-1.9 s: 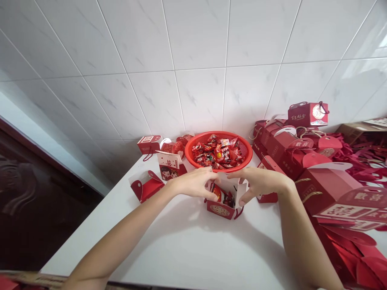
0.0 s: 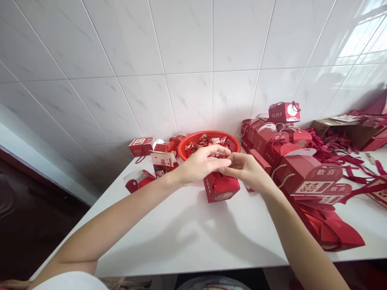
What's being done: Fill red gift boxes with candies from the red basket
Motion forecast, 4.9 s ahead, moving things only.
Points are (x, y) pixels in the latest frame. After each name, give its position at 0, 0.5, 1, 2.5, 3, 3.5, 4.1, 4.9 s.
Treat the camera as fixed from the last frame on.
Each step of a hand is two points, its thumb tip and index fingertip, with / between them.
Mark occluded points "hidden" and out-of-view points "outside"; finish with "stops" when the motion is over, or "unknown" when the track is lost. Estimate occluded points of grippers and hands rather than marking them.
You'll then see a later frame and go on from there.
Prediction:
red gift box with gold emblem and cord handle: (221, 185) (266, 157) (351, 139) hidden hidden hidden hidden hidden
red gift box with rounded flaps and white interior: (141, 182) (141, 182) (141, 182) (143, 193) (172, 194) (190, 189) (204, 186) (211, 181)
left hand: (233, 162)/(233, 158) (262, 145)/(260, 126) (220, 135)/(217, 136) (146, 179)/(139, 186) (162, 197)/(168, 192) (188, 201)/(196, 178) (200, 200)/(199, 173) (199, 183)/(196, 167)
right hand: (219, 170)/(226, 169) (288, 118)/(288, 122) (362, 99)/(368, 98) unknown

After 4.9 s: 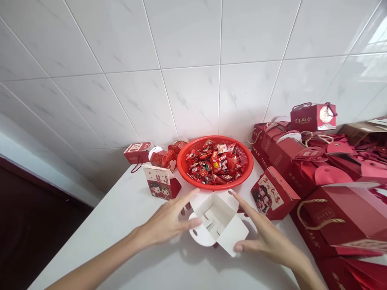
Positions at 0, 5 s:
left hand: (201, 219)/(199, 190) (218, 186)/(216, 181)

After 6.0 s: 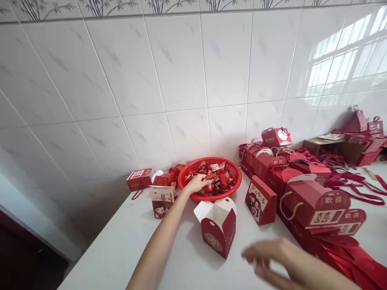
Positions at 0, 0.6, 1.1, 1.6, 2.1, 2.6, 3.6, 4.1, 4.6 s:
left hand: (213, 181)/(204, 184) (204, 188)/(200, 193) (213, 202)/(207, 198) (217, 199)/(216, 197) (220, 198)/(222, 196) (216, 193)/(222, 188) (212, 172)/(212, 166) (213, 170)/(212, 159) (197, 182)/(204, 181)
right hand: (254, 268)/(246, 263) (212, 187)/(212, 181) (216, 170)/(217, 165) (219, 165)/(217, 166) (219, 165)/(217, 165) (217, 164)/(217, 166) (214, 170)/(213, 168) (215, 164)/(219, 165) (217, 165)/(221, 166)

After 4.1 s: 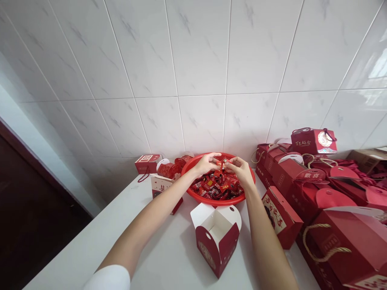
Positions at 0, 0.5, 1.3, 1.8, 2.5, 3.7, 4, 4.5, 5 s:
left hand: (221, 169)/(222, 155) (201, 179)/(209, 179) (206, 204)/(206, 198) (209, 200)/(209, 200) (216, 173)/(219, 160) (211, 170)/(217, 162) (198, 182)/(202, 177) (199, 186)/(203, 178) (206, 177)/(212, 169)
right hand: (225, 162)/(230, 164) (227, 164)/(231, 165) (226, 163)/(230, 166) (227, 164)/(229, 167) (225, 164)/(228, 166) (226, 169)/(224, 166) (227, 169)/(227, 167) (227, 171)/(228, 170) (225, 167)/(226, 169)

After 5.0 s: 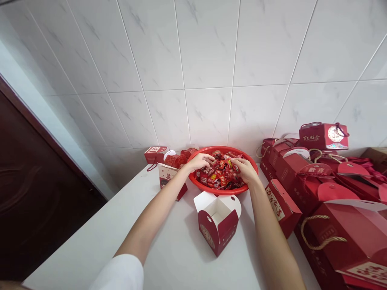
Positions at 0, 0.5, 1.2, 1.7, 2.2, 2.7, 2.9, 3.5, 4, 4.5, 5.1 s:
left hand: (209, 168)/(216, 161) (204, 160)/(212, 157) (209, 176)/(210, 168) (213, 164)/(217, 159) (217, 164)/(219, 157) (222, 161)/(221, 156) (214, 157)/(217, 156) (206, 175)/(208, 172) (218, 162)/(221, 150) (204, 158)/(210, 156) (205, 182)/(206, 177)

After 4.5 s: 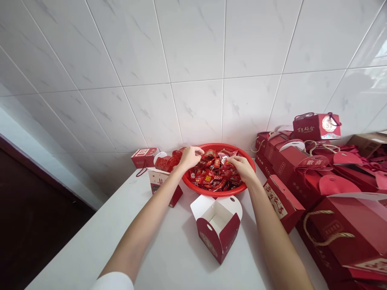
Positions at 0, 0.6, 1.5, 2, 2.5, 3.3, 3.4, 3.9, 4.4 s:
bunch of red and white wrapped candies: (225, 160) (225, 161) (224, 161) (225, 160) (223, 162) (221, 163) (221, 164) (226, 158) (223, 175)
small red wrapped candy: hidden hidden hidden hidden hidden hidden hidden (209, 165) (202, 183)
left hand: (198, 158)/(205, 155) (201, 183)/(202, 178) (217, 159)/(215, 163) (216, 164)/(217, 156) (215, 164)/(217, 159) (198, 179)/(206, 179) (198, 181)/(206, 180) (211, 167)/(211, 161) (208, 195)/(212, 185)
right hand: (225, 159)/(227, 162) (224, 158)/(227, 162) (225, 159)/(226, 162) (223, 157)/(226, 162) (222, 158)/(223, 161) (222, 160)/(223, 162) (222, 161)/(223, 163) (227, 155)/(228, 159) (220, 173)/(223, 180)

